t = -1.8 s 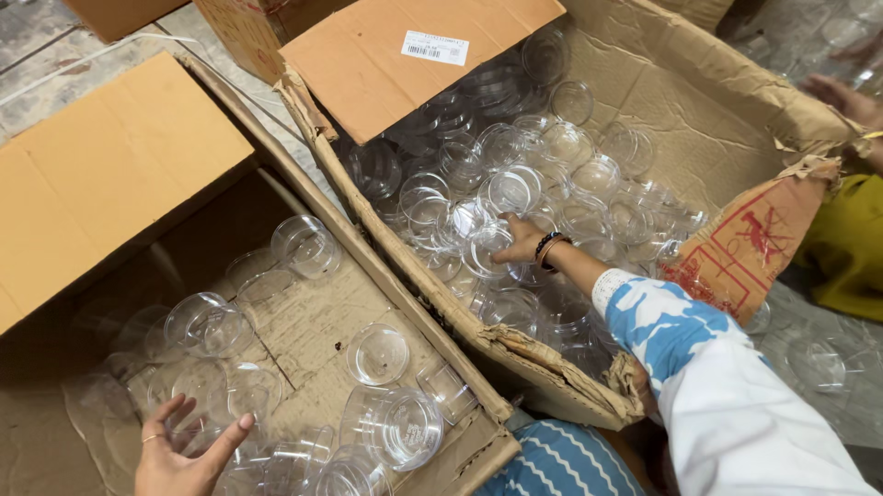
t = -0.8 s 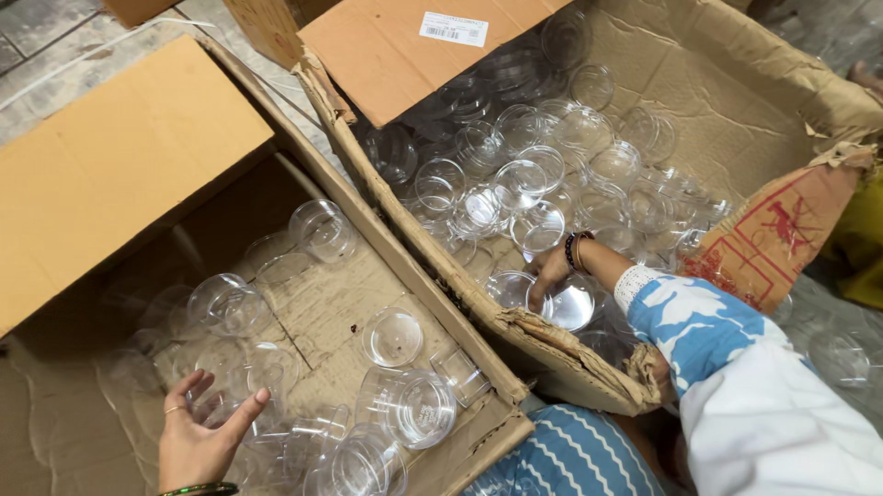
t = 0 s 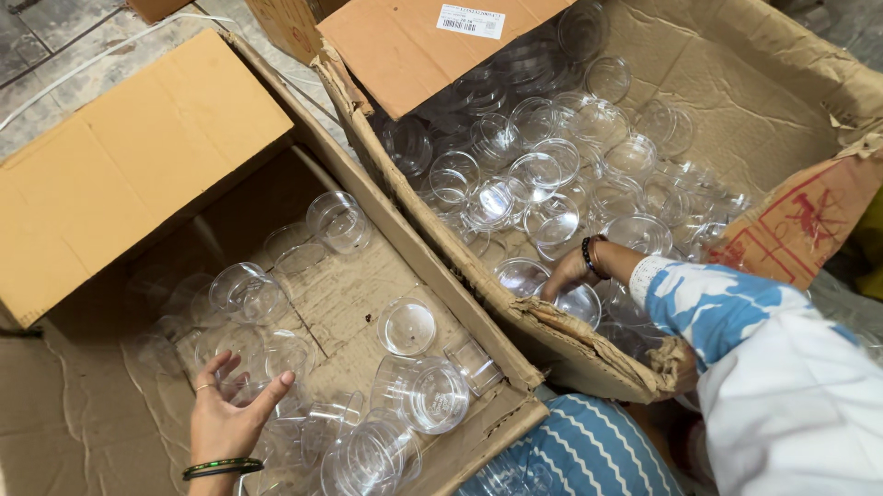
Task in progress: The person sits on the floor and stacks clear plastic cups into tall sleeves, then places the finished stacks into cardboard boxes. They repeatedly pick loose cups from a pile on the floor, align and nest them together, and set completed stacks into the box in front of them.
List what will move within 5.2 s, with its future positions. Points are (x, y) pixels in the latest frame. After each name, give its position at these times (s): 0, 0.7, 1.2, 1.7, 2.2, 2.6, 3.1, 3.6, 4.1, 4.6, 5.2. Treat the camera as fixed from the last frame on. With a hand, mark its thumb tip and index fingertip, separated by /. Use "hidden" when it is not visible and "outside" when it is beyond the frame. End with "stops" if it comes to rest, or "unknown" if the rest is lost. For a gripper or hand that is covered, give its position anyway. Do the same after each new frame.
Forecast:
clear plastic cup: (248, 366) (247, 360) (244, 358) (249, 356) (245, 361) (235, 341) outside outside outside outside outside
bunch of clear plastic lids: (555, 293) (556, 289) (530, 263) (516, 246) (506, 227) (628, 359) outside outside outside stops
left hand: (287, 379)/(224, 356) (283, 372)/(220, 350) (281, 368)/(215, 349) (286, 364)/(221, 345) (283, 368)/(217, 350) (279, 344)/(206, 333) outside outside outside outside outside
right hand: (544, 300)/(538, 301) (550, 303)/(549, 312) (553, 285)/(526, 262) (530, 271)/(509, 241) (538, 246)/(519, 209) (659, 322)/(615, 303) outside outside outside outside outside

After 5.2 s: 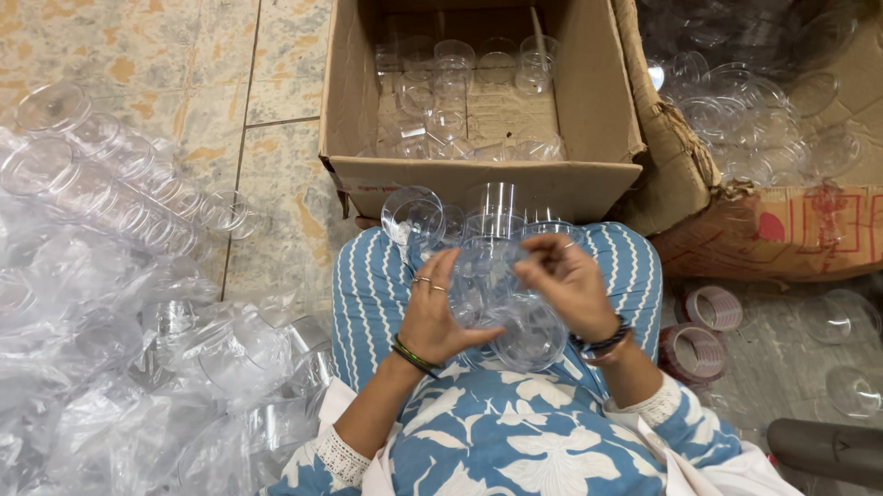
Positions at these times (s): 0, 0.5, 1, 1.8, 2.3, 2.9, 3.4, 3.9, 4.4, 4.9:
clear plastic cup: (476, 287) (479, 290) (483, 298) (476, 300) (473, 289) (469, 285) (473, 282) (440, 280) (386, 270) (224, 206)
clear plastic lid: (499, 276) (497, 286) (503, 298) (497, 297) (486, 284) (484, 283) (483, 277) (450, 262) (406, 263) (221, 197)
left hand: (498, 334)/(453, 248) (503, 336)/(463, 252) (501, 346)/(470, 259) (505, 340)/(475, 264) (496, 331)/(474, 247) (489, 333)/(463, 241) (488, 317)/(458, 236) (438, 269)/(417, 242) (397, 280)/(378, 251) (257, 199)/(203, 182)
right hand: (523, 269)/(523, 245) (499, 316)/(499, 240) (497, 340)/(498, 254) (502, 332)/(494, 251) (475, 317)/(473, 242) (490, 330)/(482, 243) (475, 313)/(475, 235) (462, 315)/(467, 241) (433, 305)/(410, 248) (513, 255)/(521, 206)

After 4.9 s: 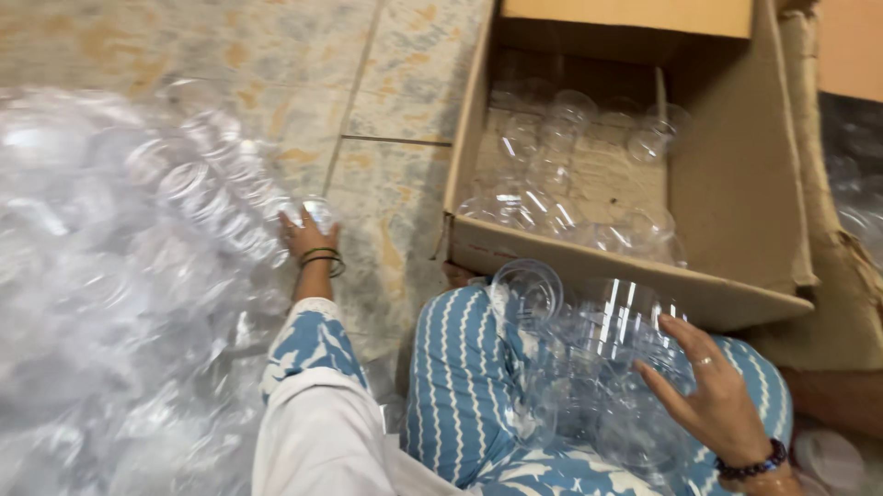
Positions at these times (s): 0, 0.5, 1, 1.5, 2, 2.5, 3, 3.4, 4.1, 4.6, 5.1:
clear plastic cup: (527, 293) (525, 292) (453, 313) (488, 359) (560, 400) (599, 418) (604, 430) (609, 424) (598, 430) (592, 435) (574, 403)
clear plastic lid: hidden hidden hidden (626, 364) (612, 411) (643, 430) (640, 440) (643, 432) (620, 438) (611, 440) (590, 404)
left hand: (345, 218)/(298, 191) (421, 269)/(393, 248) (414, 312)/(432, 268) (449, 329)/(486, 310) (521, 360)/(555, 337) (558, 380)/(575, 342) (572, 393)/(578, 348) (615, 445)/(581, 347) (608, 476)/(600, 372) (599, 481)/(600, 384) (579, 420)/(552, 333)
right hand: (637, 369)/(660, 319) (547, 328)/(539, 326) (516, 371)/(541, 320) (640, 357)/(640, 344) (592, 449)/(615, 402) (616, 486)/(647, 374) (613, 492)/(641, 380) (629, 479)/(645, 371) (613, 486)/(612, 370) (598, 489)/(596, 370) (572, 468)/(594, 389)

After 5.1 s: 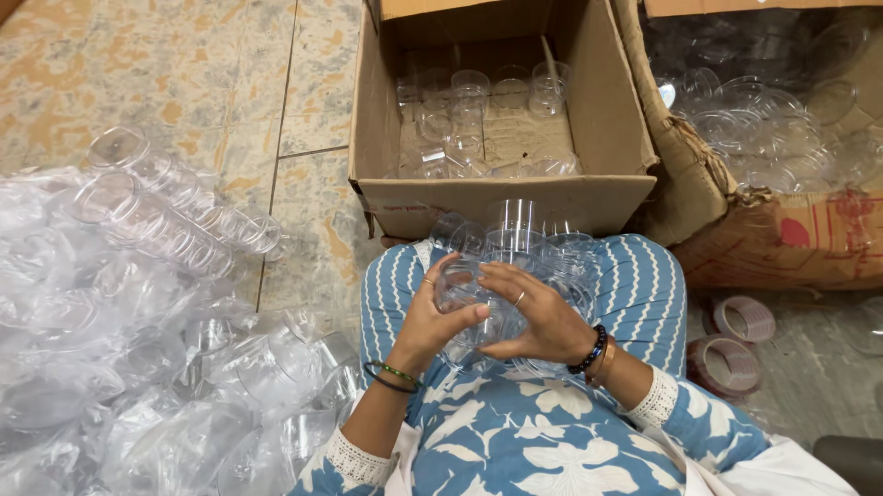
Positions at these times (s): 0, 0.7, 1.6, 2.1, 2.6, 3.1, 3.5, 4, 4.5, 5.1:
clear plastic cup: (469, 296) (478, 304) (458, 314) (407, 296) (385, 287) (229, 212) (255, 230) stops
clear plastic lid: (480, 292) (487, 283) (467, 311) (414, 293) (390, 281) (225, 204) (252, 225) stops
clear plastic cup: (458, 236) (458, 236) (458, 236) (458, 236) (458, 236) (458, 236) (455, 240) (411, 289) (393, 291) (456, 293)
left hand: (480, 311)/(457, 256) (483, 303)/(448, 258) (478, 361)/(443, 269) (430, 333)/(390, 263) (414, 311)/(372, 272) (261, 197)/(213, 204) (328, 241)/(284, 234) (411, 306)/(382, 260) (338, 283)/(387, 254) (410, 273)/(460, 258)
right hand: (484, 353)/(480, 278) (489, 344)/(493, 271) (475, 356)/(456, 275) (412, 324)/(396, 260) (399, 318)/(392, 256) (504, 274)/(505, 236) (471, 257)/(469, 230) (453, 311)/(444, 293) (483, 317)/(475, 304) (482, 345)/(479, 290)

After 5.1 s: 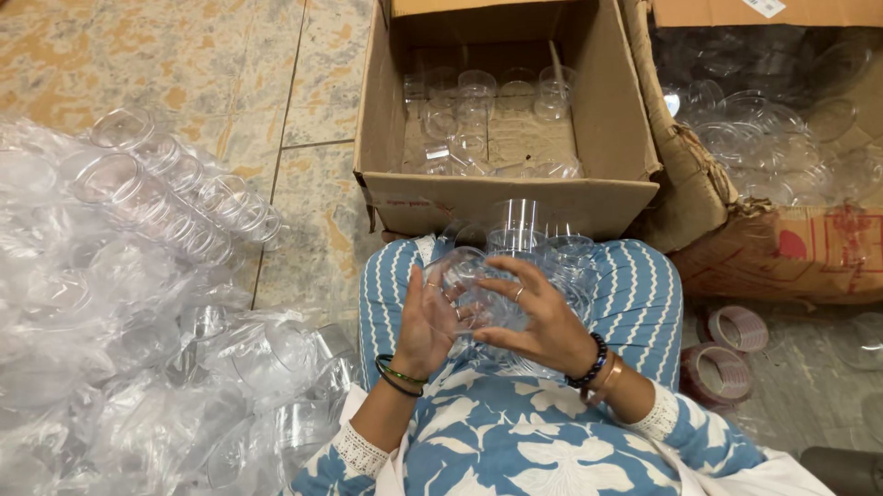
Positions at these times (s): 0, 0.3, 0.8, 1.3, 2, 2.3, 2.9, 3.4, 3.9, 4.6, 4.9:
clear plastic cup: (455, 289) (459, 288) (488, 300) (497, 302) (492, 301) (475, 289) (421, 293) (305, 241) (248, 258) (284, 260) (284, 260)
clear plastic lid: (480, 292) (525, 252) (531, 284) (536, 292) (521, 295) (493, 283) (417, 282) (297, 230) (245, 249) (281, 255) (281, 255)
clear plastic cup: (516, 226) (516, 226) (516, 226) (516, 226) (516, 226) (516, 226) (516, 226) (516, 226) (516, 226) (523, 229) (457, 274)
left hand: (411, 267)/(461, 255) (415, 267)/(460, 259) (439, 272)/(481, 266) (451, 276)/(484, 266) (449, 276)/(470, 262) (430, 263)/(470, 266) (455, 305)/(442, 270) (348, 243)/(308, 249) (263, 268)/(236, 259) (418, 277)/(392, 254) (464, 293)/(417, 240)
right hand: (480, 341)/(480, 286) (543, 272)/(542, 249) (512, 336)/(522, 267) (508, 347)/(515, 261) (502, 351)/(501, 263) (489, 336)/(497, 265) (483, 342)/(463, 277) (485, 303)/(483, 245) (495, 281)/(491, 244) (489, 254)/(490, 259) (489, 304)/(477, 290)

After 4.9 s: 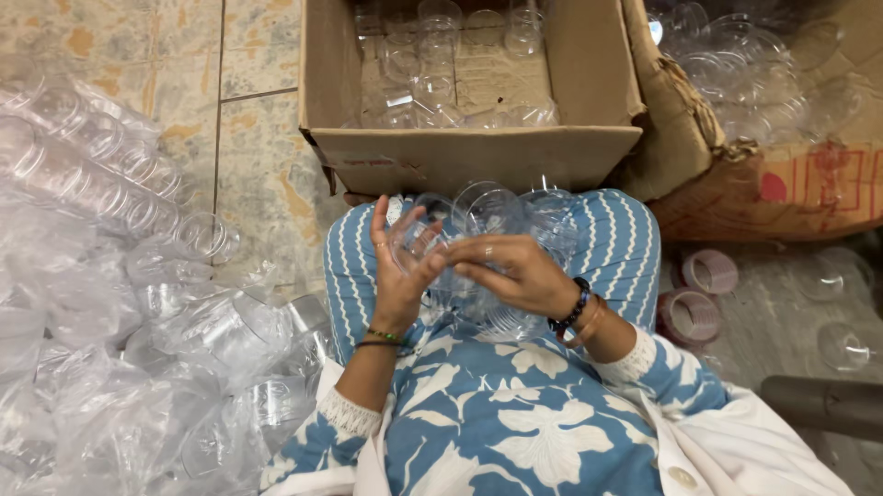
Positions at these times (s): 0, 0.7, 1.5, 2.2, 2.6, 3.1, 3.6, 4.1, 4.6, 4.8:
clear plastic cup: (428, 241) (416, 253) (480, 270) (481, 283) (479, 287) (477, 292) (468, 291) (424, 261) (387, 259) (387, 258)
clear plastic lid: hidden (516, 298) (508, 273) (509, 286) (506, 289) (504, 294) (496, 293) (438, 258) (397, 256) (396, 253)
left hand: (436, 262)/(381, 205) (369, 235)/(407, 211) (452, 251)/(467, 225) (465, 265)/(469, 227) (466, 268)/(472, 230) (466, 275)/(470, 238) (463, 287)/(459, 242) (437, 311)/(408, 224) (407, 296)/(362, 235) (412, 290)/(363, 234)
right hand: (464, 274)/(451, 260) (524, 299)/(529, 285) (516, 324)/(521, 238) (510, 339)/(510, 245) (509, 340)/(511, 247) (509, 346)/(504, 253) (502, 342)/(497, 250) (432, 292)/(424, 216) (390, 282)/(375, 228) (385, 280)/(377, 227)

